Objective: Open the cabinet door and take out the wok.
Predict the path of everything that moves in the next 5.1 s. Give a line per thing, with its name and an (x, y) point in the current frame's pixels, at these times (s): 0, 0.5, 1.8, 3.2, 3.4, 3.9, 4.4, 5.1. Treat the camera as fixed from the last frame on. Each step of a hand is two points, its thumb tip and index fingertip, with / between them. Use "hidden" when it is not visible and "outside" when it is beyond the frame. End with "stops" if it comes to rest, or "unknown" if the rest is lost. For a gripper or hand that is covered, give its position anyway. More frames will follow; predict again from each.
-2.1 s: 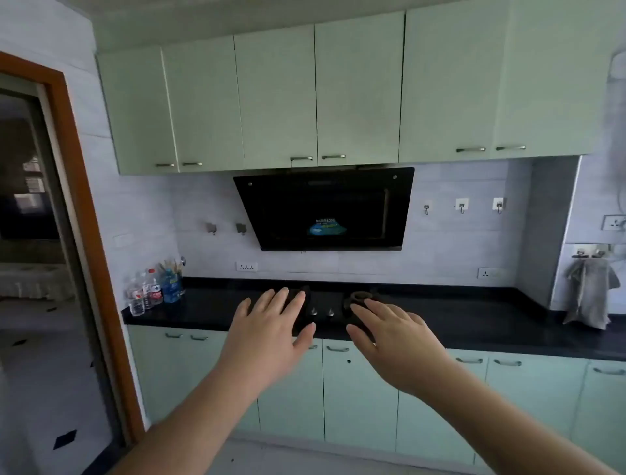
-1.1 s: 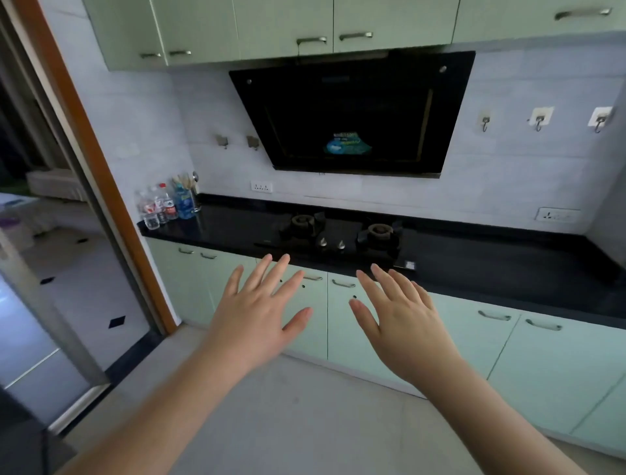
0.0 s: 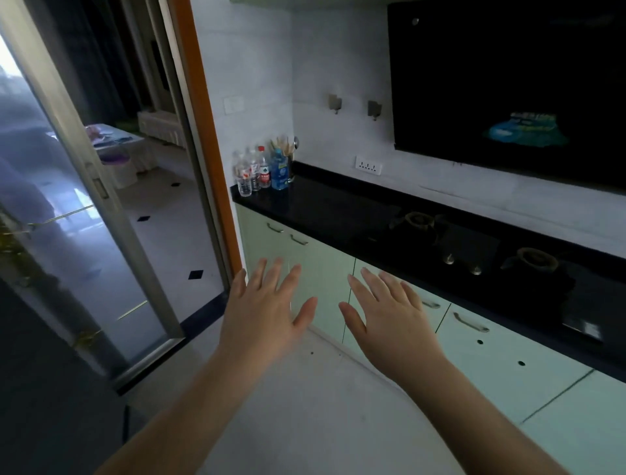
light green cabinet door: (262, 247) (262, 247) (262, 247) (262, 247) (262, 247) (259, 248) (263, 254) (243, 248)
left hand: (315, 296)/(300, 260) (330, 243)/(318, 220) (251, 205)/(248, 191) (267, 224)/(274, 220) (269, 228)/(276, 224) (272, 235)/(279, 230) (264, 237)/(268, 240) (247, 239)/(240, 245)
right hand: (345, 303)/(349, 271) (350, 241)/(347, 228) (257, 203)/(266, 201) (274, 228)/(285, 229) (278, 232)/(291, 231) (282, 237)/(295, 237) (270, 242)/(287, 243) (269, 259)/(277, 275)

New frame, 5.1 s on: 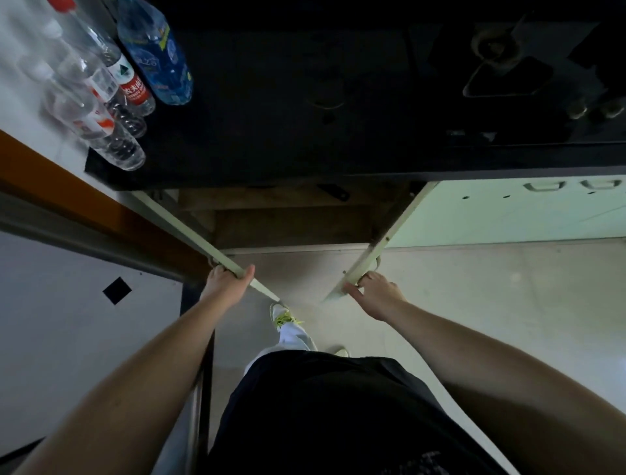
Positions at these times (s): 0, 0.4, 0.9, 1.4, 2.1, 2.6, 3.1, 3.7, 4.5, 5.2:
light green cabinet door: (201, 245) (200, 244) (195, 240) (195, 265) (160, 276) (155, 268) stops
light green cabinet door: (381, 243) (392, 253) (411, 258) (422, 254) (431, 251) stops
black wok: (269, 185) (269, 185) (269, 185) (269, 185) (269, 185) (269, 185) (269, 185) (269, 185) (262, 169) (267, 174)
left hand: (254, 264)/(232, 271) (246, 274)/(215, 254) (252, 281)/(241, 275) (218, 322)/(203, 314) (97, 367)/(100, 340) (180, 322)/(182, 292) (272, 275)/(270, 243) (306, 224)/(304, 202) (309, 189)/(315, 190) (282, 191)/(299, 199)
right hand: (344, 282)/(361, 286) (408, 314)/(401, 280) (448, 333)/(450, 319) (421, 332)/(422, 320) (263, 337)/(264, 300) (275, 320)/(286, 282) (311, 268)/(329, 236) (326, 216)/(338, 192) (321, 189)/(332, 185) (283, 220)/(283, 223)

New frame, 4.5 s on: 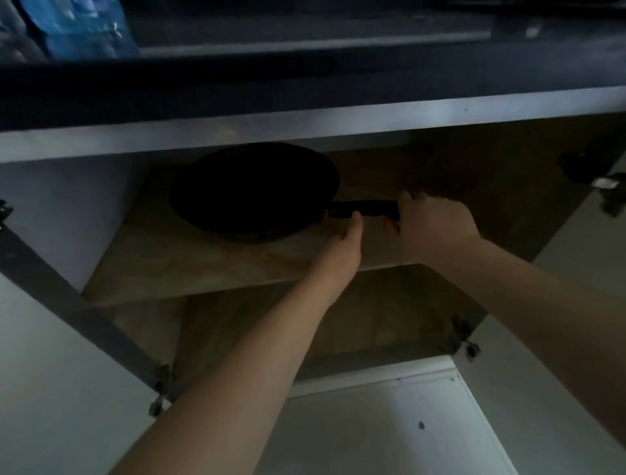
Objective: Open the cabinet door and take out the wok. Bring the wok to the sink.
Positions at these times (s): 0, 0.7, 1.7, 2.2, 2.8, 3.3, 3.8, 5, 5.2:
black wok: (256, 190) (266, 194) (280, 208) (287, 208) (305, 205) (315, 223) hidden hidden hidden
left hand: (361, 204)/(364, 226) (301, 225)/(335, 246) (331, 288)/(313, 312) (332, 297)/(310, 317) (349, 309)/(324, 319) (422, 433)/(374, 454) unknown
right hand: (382, 213)/(401, 205) (312, 279)/(311, 288) (290, 381)/(298, 392) (281, 377)/(307, 391) (305, 396)/(335, 405) unknown

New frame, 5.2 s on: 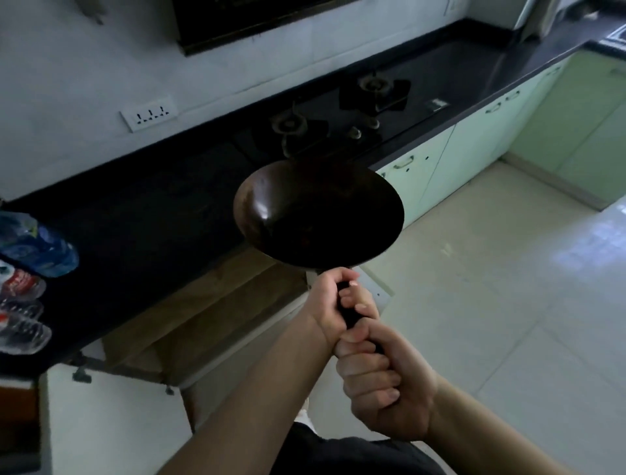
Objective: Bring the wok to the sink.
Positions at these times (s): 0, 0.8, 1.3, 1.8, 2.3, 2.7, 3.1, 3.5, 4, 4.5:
black wok: (319, 213) (495, 140) outside outside outside outside outside outside outside outside
left hand: (364, 278)/(347, 287) (490, 221)/(472, 215) outside outside outside outside outside outside outside outside

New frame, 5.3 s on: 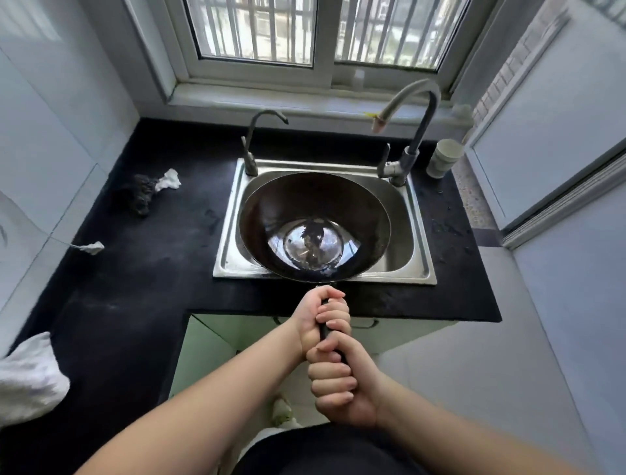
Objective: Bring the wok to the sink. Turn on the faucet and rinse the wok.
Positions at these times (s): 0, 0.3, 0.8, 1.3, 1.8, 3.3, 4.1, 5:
black wok: hidden hidden hidden (359, 209) (359, 209) (344, 222) (352, 221) (356, 221)

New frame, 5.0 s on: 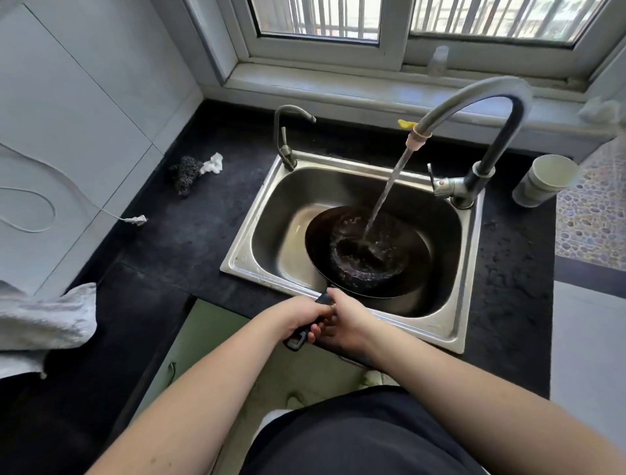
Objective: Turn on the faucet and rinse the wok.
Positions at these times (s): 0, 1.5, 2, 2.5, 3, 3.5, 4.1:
black wok: (368, 252) (327, 248) (329, 239) (331, 240) (332, 241) (339, 240) (338, 245)
left hand: (334, 312)/(331, 319) (310, 339)/(312, 334) (305, 345)/(309, 340) (307, 346)/(314, 339) (306, 345)/(311, 341) (303, 351)/(313, 336) (303, 343)/(311, 336)
right hand: (322, 295)/(317, 309) (300, 302)/(299, 315) (296, 308)/(296, 329) (301, 311)/(293, 328) (303, 310)/(292, 327) (300, 314)/(286, 330) (302, 305)/(293, 325)

